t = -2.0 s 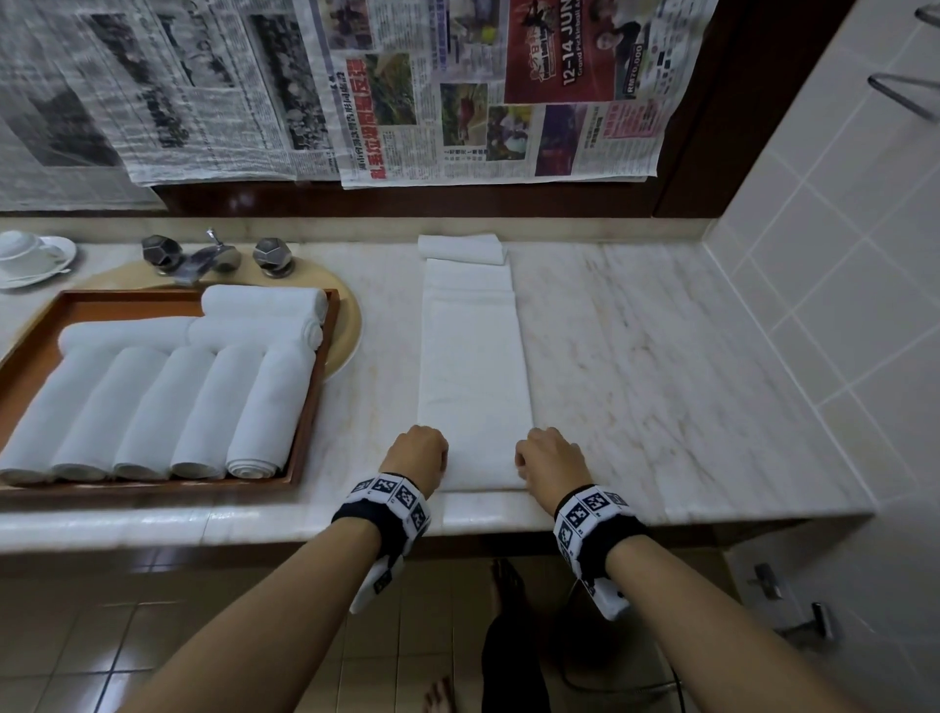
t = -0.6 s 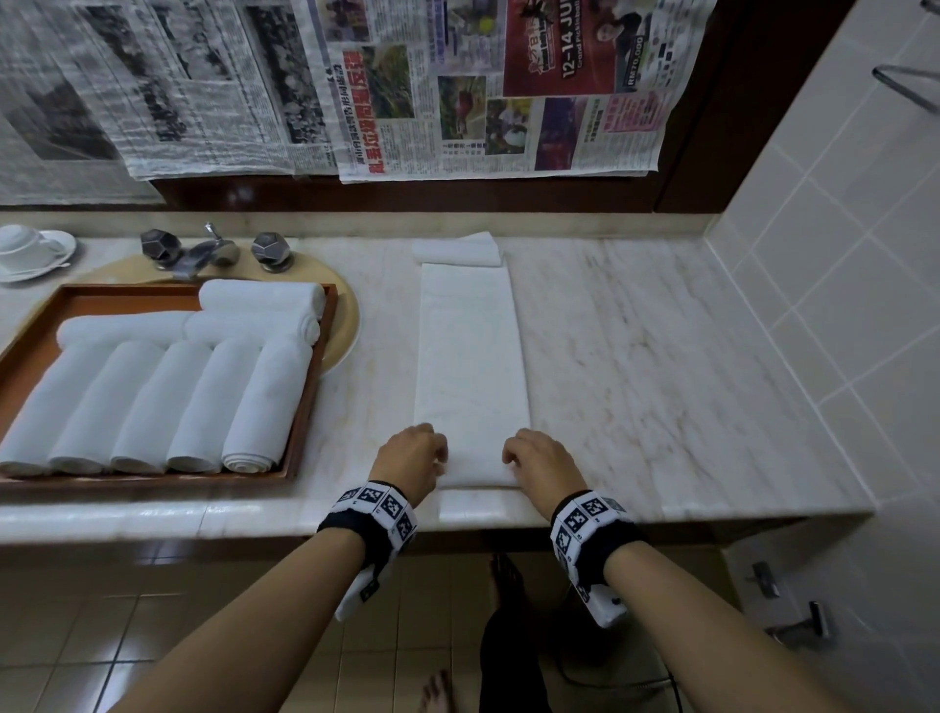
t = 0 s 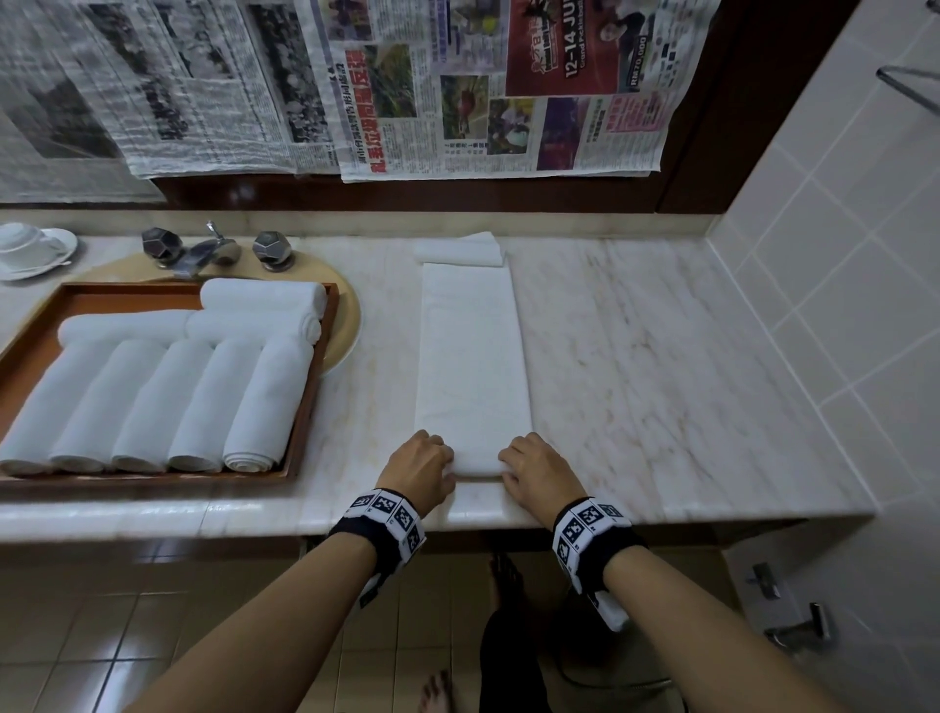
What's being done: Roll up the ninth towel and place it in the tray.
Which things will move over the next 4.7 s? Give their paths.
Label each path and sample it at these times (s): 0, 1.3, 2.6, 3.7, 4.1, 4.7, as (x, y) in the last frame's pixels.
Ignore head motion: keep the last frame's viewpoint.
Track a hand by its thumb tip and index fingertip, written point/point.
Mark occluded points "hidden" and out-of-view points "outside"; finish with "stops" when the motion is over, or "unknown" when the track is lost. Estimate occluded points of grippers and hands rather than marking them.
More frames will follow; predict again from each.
white hand towel: (473, 368) (471, 366) (468, 373) (465, 385) (463, 391) (466, 398)
left hand: (453, 468)/(445, 464) (433, 491)/(441, 480) (433, 489)/(447, 477) (447, 457)/(463, 446) (453, 481)/(461, 465) (450, 480)/(463, 466)
right hand: (513, 489)/(510, 480) (519, 479)/(499, 464) (507, 466)/(487, 450) (491, 496)/(477, 457) (487, 474)/(477, 444) (493, 479)/(478, 454)

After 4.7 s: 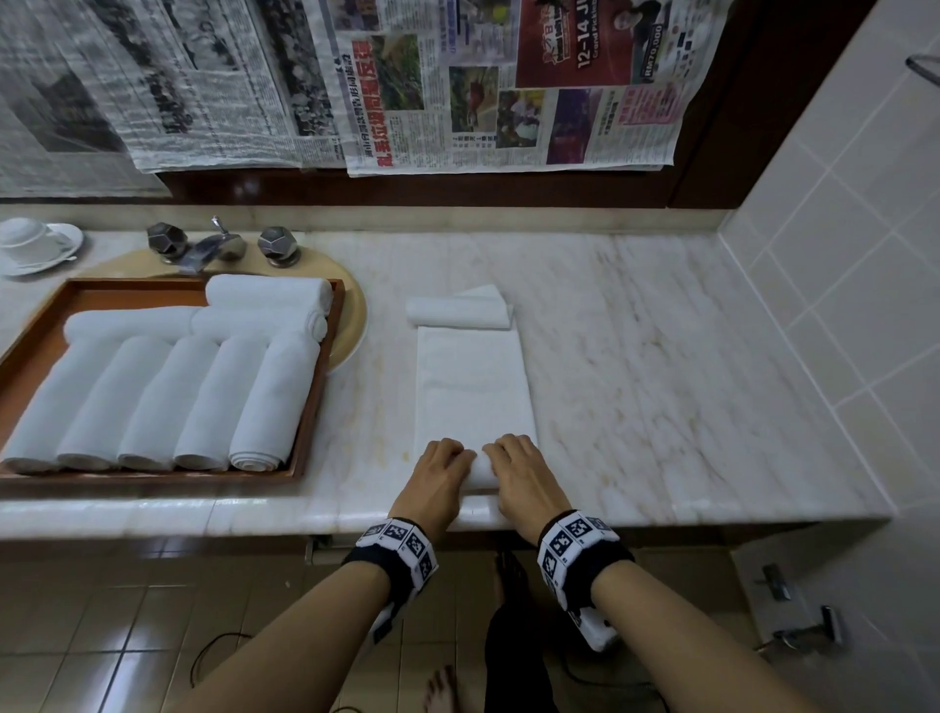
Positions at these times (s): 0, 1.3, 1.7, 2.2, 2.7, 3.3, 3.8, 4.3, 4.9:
white hand towel: (474, 397) (475, 408) (475, 407) (478, 411) (477, 421) stops
left hand: (457, 481)/(471, 466) (451, 493)/(468, 455) (459, 482)/(474, 449) (463, 463)/(480, 439) (461, 474)/(478, 449) (463, 477)/(480, 446) (459, 475)/(480, 433) (464, 481)/(480, 449) (467, 485)/(481, 445)
right hand: (501, 480)/(486, 454) (501, 472)/(487, 452) (500, 457)/(484, 439) (508, 479)/(493, 453) (503, 486)/(496, 456) (508, 470)/(496, 442) (511, 423)/(504, 407) (519, 374)/(515, 352) (504, 448)/(491, 442)

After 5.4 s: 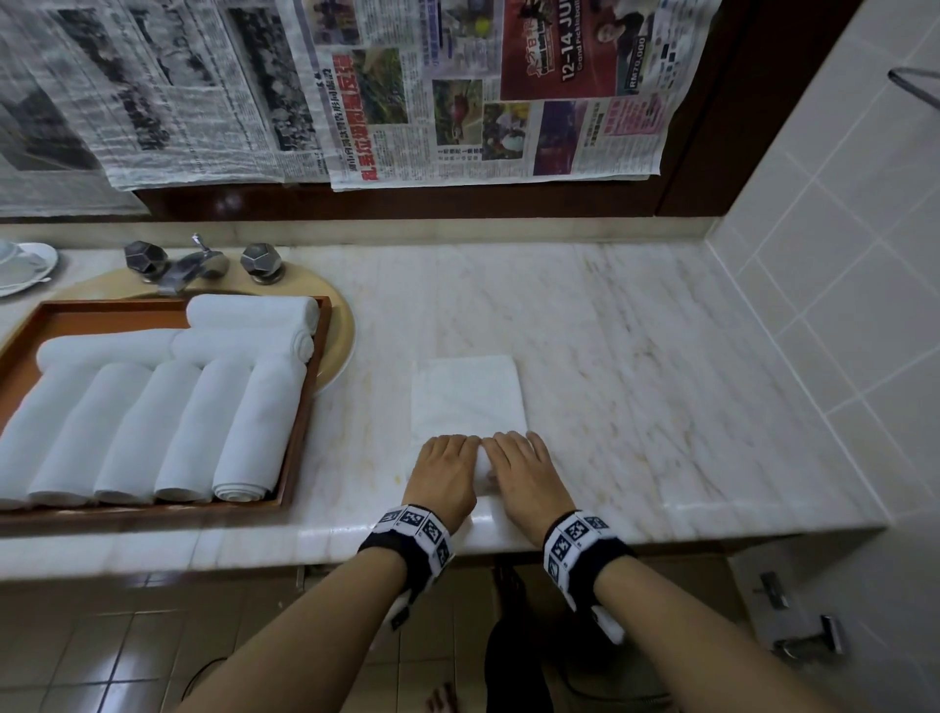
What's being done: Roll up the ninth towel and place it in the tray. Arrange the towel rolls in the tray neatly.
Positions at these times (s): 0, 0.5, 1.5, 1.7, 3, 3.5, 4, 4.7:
white hand towel: (473, 437) (475, 443) (470, 457) (470, 454) (377, 368) (87, 308) (146, 322) (145, 320)
left hand: (460, 479)/(476, 450) (454, 484)/(468, 461) (452, 467)/(463, 451) (453, 454)/(464, 442) (369, 392)/(372, 352) (67, 321)/(83, 294) (121, 326)/(137, 318) (11, 375)/outside
right hand: (505, 474)/(489, 455) (491, 479)/(485, 452) (493, 507)/(482, 462) (501, 519)/(486, 456) (385, 397)/(397, 358) (229, 372)/(278, 321) (239, 384)/(275, 324) (237, 381)/(301, 337)

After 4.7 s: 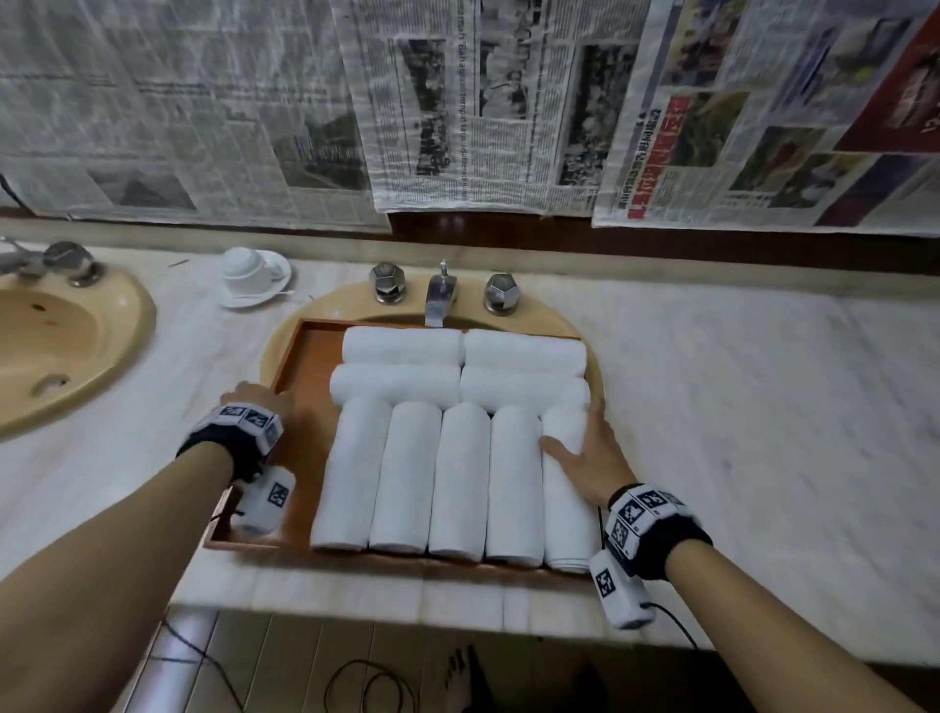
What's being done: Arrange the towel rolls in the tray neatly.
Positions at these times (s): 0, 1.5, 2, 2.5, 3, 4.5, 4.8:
white hand towel: (402, 347) (790, 394) (790, 394) (790, 394) (790, 394) (786, 398) (797, 414)
brown wooden tray with rolled towels: (423, 441) (856, 501) (843, 497) (843, 497) (843, 497) (852, 501) (875, 510)
left hand: (296, 398)/(265, 414) (661, 478)/(639, 495) (816, 482)/(771, 483) (835, 508)/(778, 480) (838, 445)/(839, 417) (698, 455)/(666, 462) (697, 439)/(666, 441)
right hand: (542, 436)/(593, 391) outside outside outside (934, 460)/(897, 417) outside outside

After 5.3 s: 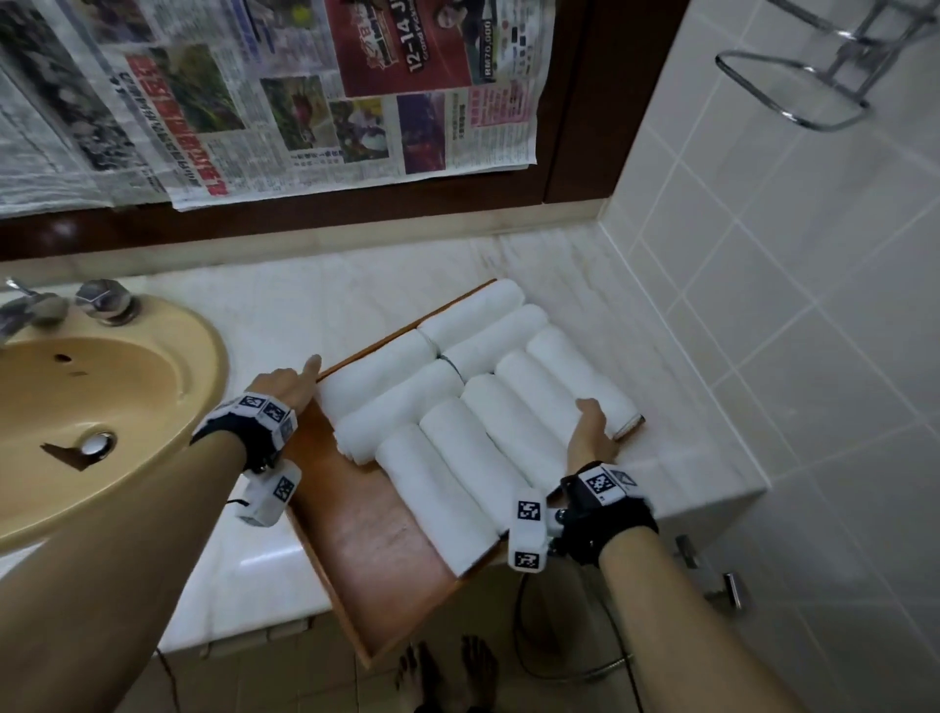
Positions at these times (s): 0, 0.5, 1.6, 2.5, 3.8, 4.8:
white hand towel: (376, 375) (366, 446) (391, 472) (391, 472) (453, 407) (520, 345)
brown wooden tray with rolled towels: (446, 448) (453, 449) (471, 450) (481, 440) (532, 391) (583, 326)
left hand: (316, 359)/(293, 388) (335, 444)/(317, 470) (383, 423)/(364, 460) (382, 367)/(356, 359) (448, 400)/(416, 402) (516, 342)/(490, 347)
right hand: (572, 397)/(569, 428) (543, 355)/(552, 382) (460, 537)/(425, 413) (471, 387)/(481, 342) (545, 394)/(593, 351) (599, 343)/(623, 295)

